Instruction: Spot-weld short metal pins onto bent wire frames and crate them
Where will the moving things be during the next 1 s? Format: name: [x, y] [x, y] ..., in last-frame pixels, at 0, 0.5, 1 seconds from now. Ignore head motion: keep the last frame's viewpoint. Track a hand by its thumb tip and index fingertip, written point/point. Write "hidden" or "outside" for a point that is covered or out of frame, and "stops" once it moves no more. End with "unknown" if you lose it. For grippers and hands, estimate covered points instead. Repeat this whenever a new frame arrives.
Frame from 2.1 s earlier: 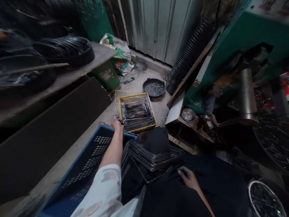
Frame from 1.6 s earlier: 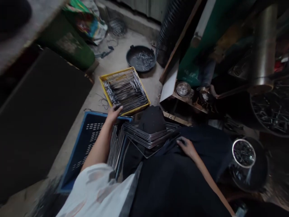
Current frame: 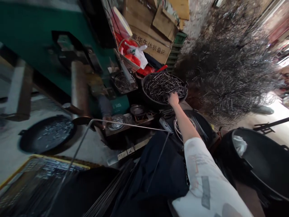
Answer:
wire crosspiece with short pins: hidden [187, 81] [181, 90]

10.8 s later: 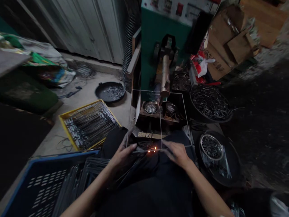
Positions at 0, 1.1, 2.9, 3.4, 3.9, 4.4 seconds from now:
rectangular bent wire frame: [159, 121] [157, 90] [161, 133] [160, 126] [160, 120] [155, 119]
wire crosspiece with short pins: [160, 122] [157, 93] hidden hidden hidden hidden
right hand: [163, 150]/[160, 141] [165, 107]/[168, 104] [208, 145]/[211, 146] [208, 146]/[211, 147] [211, 139]/[211, 138] [168, 115]/[167, 118]

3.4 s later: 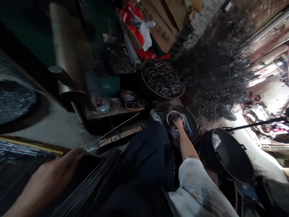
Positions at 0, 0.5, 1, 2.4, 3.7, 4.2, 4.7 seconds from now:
rectangular bent wire frame: [113, 134] [109, 126] [97, 131] [61, 147] hidden hidden [107, 124]
left hand: [79, 158]/[85, 153] [81, 149]/[83, 148] [63, 162]/[68, 163] [28, 188]/[40, 183] unknown
right hand: [174, 121]/[176, 120] [174, 116]/[174, 115] [116, 117]/[119, 118] [87, 116]/[96, 118] [173, 120]/[174, 119] [176, 121]/[177, 121] [168, 116]/[169, 116]

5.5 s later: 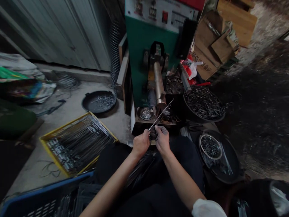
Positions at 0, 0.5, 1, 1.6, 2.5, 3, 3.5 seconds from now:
rectangular bent wire frame: [160, 117] [161, 113] [160, 112] [164, 111] [141, 128] [50, 143] hidden
left hand: [148, 133]/[148, 136] [149, 130]/[149, 132] [149, 127]/[149, 129] [151, 121]/[151, 123] [119, 134]/[121, 135] [15, 172]/[30, 168] unknown
right hand: [156, 125]/[156, 129] [157, 121]/[158, 125] [156, 119]/[159, 123] [160, 116]/[160, 119] [147, 162]/[149, 164] [150, 171]/[148, 168] [152, 168]/[151, 166]

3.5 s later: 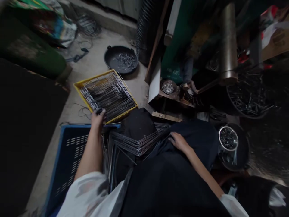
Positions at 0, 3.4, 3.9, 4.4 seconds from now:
right hand: [170, 138]/[169, 136] [218, 153]/[219, 154] [218, 146]/[217, 142] unknown

